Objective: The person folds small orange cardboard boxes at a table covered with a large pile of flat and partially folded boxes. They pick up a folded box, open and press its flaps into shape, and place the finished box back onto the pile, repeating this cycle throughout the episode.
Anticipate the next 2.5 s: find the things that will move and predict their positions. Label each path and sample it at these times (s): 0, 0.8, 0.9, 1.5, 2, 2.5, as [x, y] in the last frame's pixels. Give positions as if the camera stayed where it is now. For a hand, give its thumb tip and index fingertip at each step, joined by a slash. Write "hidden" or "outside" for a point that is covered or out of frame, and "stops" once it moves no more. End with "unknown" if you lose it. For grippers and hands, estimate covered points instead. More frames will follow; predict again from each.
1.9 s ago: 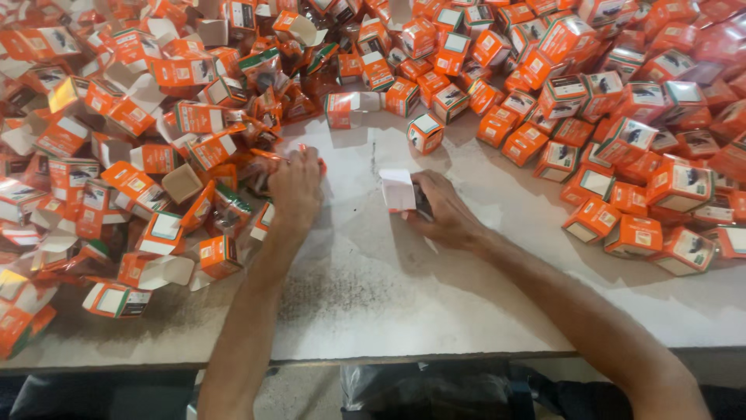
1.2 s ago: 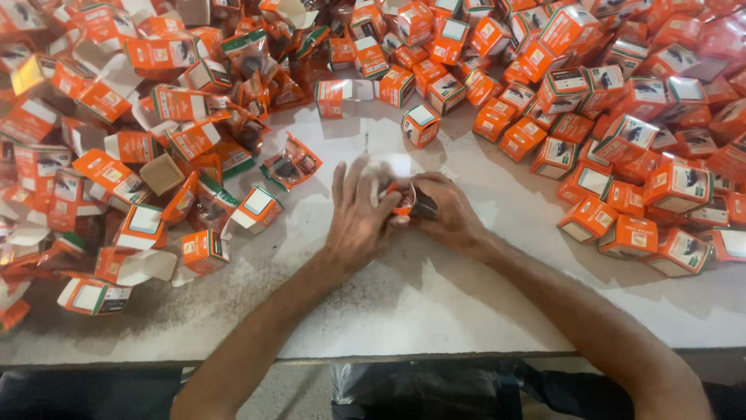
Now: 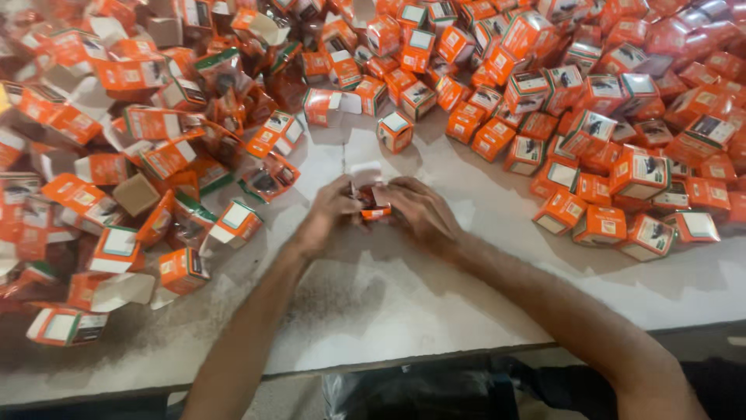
small orange cardboard box: [372, 199] [391, 199] [393, 197] [390, 194] [394, 192] [375, 180]
left hand: [361, 201]/[370, 191] [380, 203]/[380, 184] [382, 207]/[381, 194] [380, 204]/[382, 192] [381, 205]/[384, 188] [387, 208]/[365, 163]
right hand: [387, 220]/[379, 191] [395, 212]/[404, 182] [395, 214]/[404, 181] [390, 215]/[404, 182] [387, 213]/[403, 176] [415, 213]/[422, 148]

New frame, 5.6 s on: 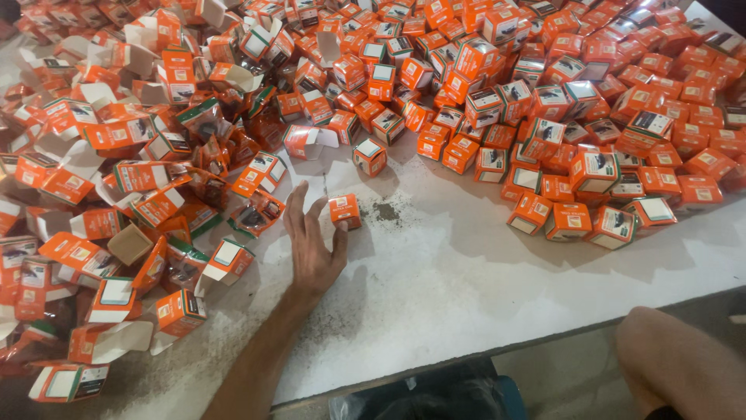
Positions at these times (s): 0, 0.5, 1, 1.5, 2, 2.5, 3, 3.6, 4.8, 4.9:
small orange cardboard box: [259, 175] [259, 175] [259, 175] [262, 168] [328, 201] [360, 231] [359, 233] [352, 235] [365, 235] [365, 234]
orange plastic parts packet: [256, 213] [256, 213] [256, 213] [256, 213] [256, 213] [290, 204] [357, 236] [349, 234] hidden hidden
left hand: [342, 222]/[324, 198] [342, 222]/[324, 197] [339, 221]/[322, 195] [271, 181]/[244, 155] [339, 202]/[327, 185] [294, 211]/[288, 187] [346, 235]/[350, 218] [347, 229]/[352, 223] [356, 250]/[352, 242] [355, 259]/[355, 251]

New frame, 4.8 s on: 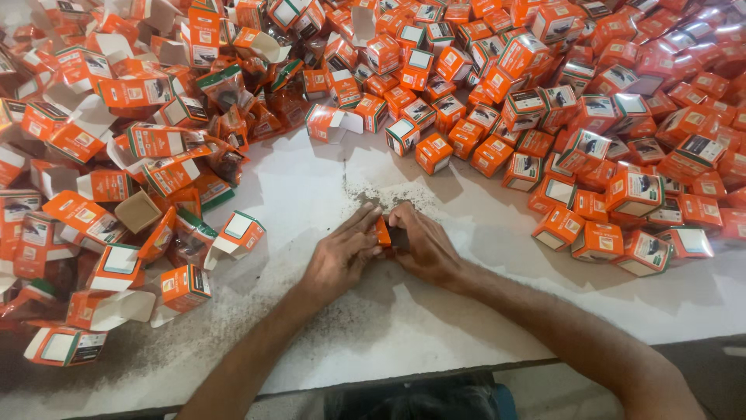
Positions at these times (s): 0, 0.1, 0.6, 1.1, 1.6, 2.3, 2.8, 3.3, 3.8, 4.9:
small orange cardboard box: [387, 232] [387, 232] [430, 171] stops
small orange cardboard box: [328, 123] [328, 123] [329, 120] [386, 202] [382, 211] [380, 214] [372, 218] [367, 217] [379, 221] [397, 180]
small orange cardboard box: [239, 233] [239, 233] [239, 233] [239, 233] [239, 233] [239, 233] [239, 233] [239, 233] [239, 233] [340, 237]
orange plastic parts packet: hidden hidden hidden [260, 115] [314, 176] [380, 218] [371, 220] hidden hidden hidden
left hand: [377, 246]/[373, 239] [374, 256]/[375, 248] [325, 140]/[337, 98] [290, 143]/[275, 108] [323, 178]/[314, 159] [375, 224]/[375, 209] [371, 211]/[368, 208] [355, 216]/[363, 210] [372, 241]/[373, 217] [319, 253]/[324, 224]
right hand: [390, 250]/[395, 219] [387, 252]/[390, 217] [384, 233]/[382, 195] [383, 223]/[392, 185] [383, 235]/[386, 196] [378, 244]/[377, 203] [377, 242]/[387, 199] [383, 238]/[373, 205] [384, 238]/[394, 206] [372, 241]/[354, 204]

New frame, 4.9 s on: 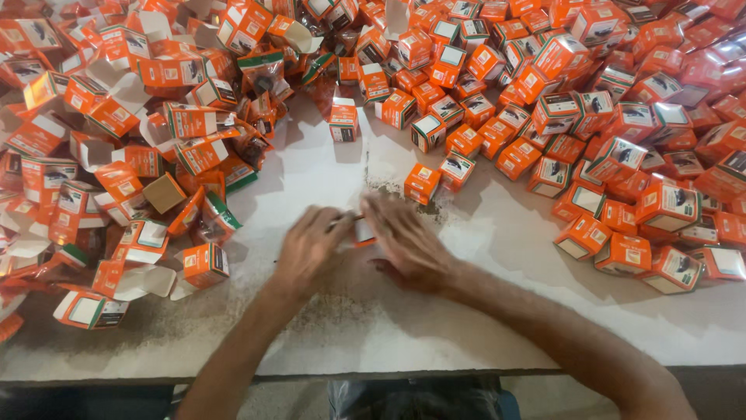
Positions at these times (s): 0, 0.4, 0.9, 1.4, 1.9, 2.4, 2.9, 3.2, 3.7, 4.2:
small orange cardboard box: [362, 230] [389, 209] [410, 217] [403, 206] [388, 210] [391, 212] [405, 217] [405, 216] [430, 197] [499, 163]
orange plastic parts packet: hidden [269, 144] [388, 221] [396, 215] [386, 215] hidden hidden hidden hidden hidden
left hand: [338, 245]/[345, 217] [286, 162]/[269, 136] [369, 235]/[371, 218] [389, 221]/[392, 201] [389, 208]/[382, 205] [388, 216]/[389, 204] [389, 228]/[387, 213] [391, 242]/[386, 231] [437, 126]/[426, 105] [514, 88]/[504, 62]
right hand: [391, 237]/[376, 199] [385, 235]/[395, 194] [390, 239]/[393, 204] [390, 244]/[391, 202] [392, 239]/[394, 201] [388, 238]/[396, 211] [395, 237]/[413, 206] [392, 239]/[404, 201] [420, 217]/[427, 174] [486, 178]/[498, 136]

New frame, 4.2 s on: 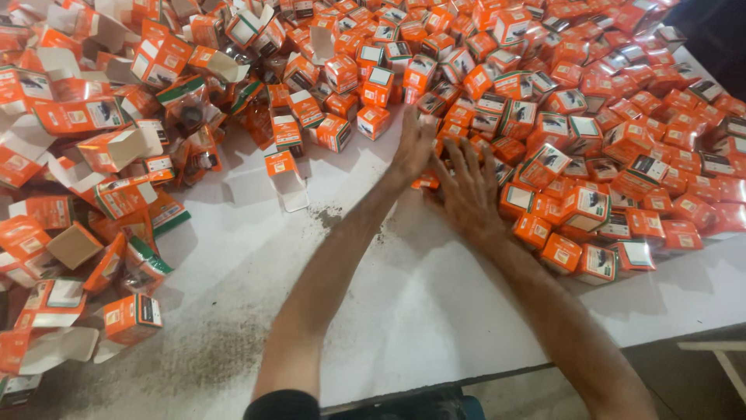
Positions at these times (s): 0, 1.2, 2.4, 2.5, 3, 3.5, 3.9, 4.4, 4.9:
small orange cardboard box: [283, 175] [343, 233] [353, 240] [341, 240] [338, 239] [344, 243] [350, 242] [351, 227] [390, 143]
small orange cardboard box: hidden [175, 226] [175, 226] [175, 226] [175, 226] [175, 226] [175, 226] [175, 226] [304, 254]
orange plastic parts packet: hidden [272, 205] [344, 239] [341, 241] [336, 242] hidden hidden hidden hidden
left hand: [439, 105]/[428, 82] [262, 214]/[270, 192] [341, 241]/[335, 224] [342, 242]/[314, 208] [319, 245]/[335, 231] [339, 250]/[342, 230] [339, 255]/[338, 243] [332, 266]/[330, 234] [337, 246]/[327, 213]
right hand: [425, 191]/[430, 151] [347, 256]/[346, 220] [346, 268]/[348, 232] [343, 268]/[346, 229] [351, 263]/[341, 231] [344, 261]/[356, 231] [348, 261]/[361, 224] [357, 238]/[358, 201] [348, 247]/[336, 209]

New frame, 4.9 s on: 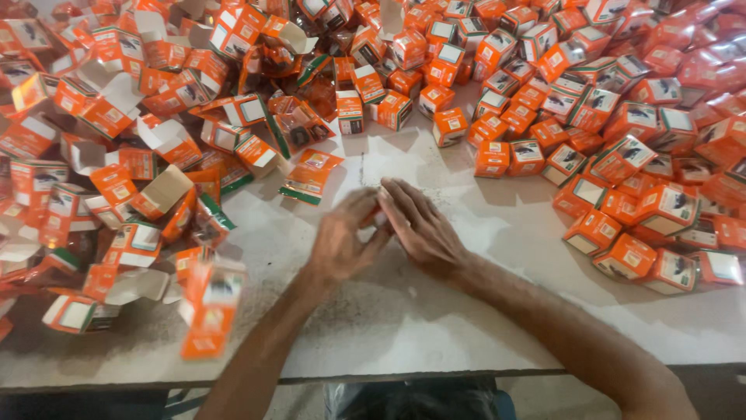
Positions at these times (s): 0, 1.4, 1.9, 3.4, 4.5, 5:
small orange cardboard box: [371, 222] [402, 208] [390, 212] [408, 224] [463, 139] [463, 139]
small orange cardboard box: [259, 155] [259, 155] [259, 155] [259, 155] [341, 182] [398, 202]
orange plastic parts packet: [311, 176] [398, 207] [390, 214] hidden hidden hidden
left hand: [386, 226]/[379, 192] [393, 213]/[396, 196] [383, 208]/[383, 204] [389, 237]/[392, 223] [347, 181]/[343, 166] [314, 151]/[309, 115]
right hand: [395, 228]/[388, 189] [397, 234]/[397, 199] [395, 238]/[396, 202] [399, 243]/[414, 211] [390, 237]/[399, 180] [401, 227]/[402, 186]

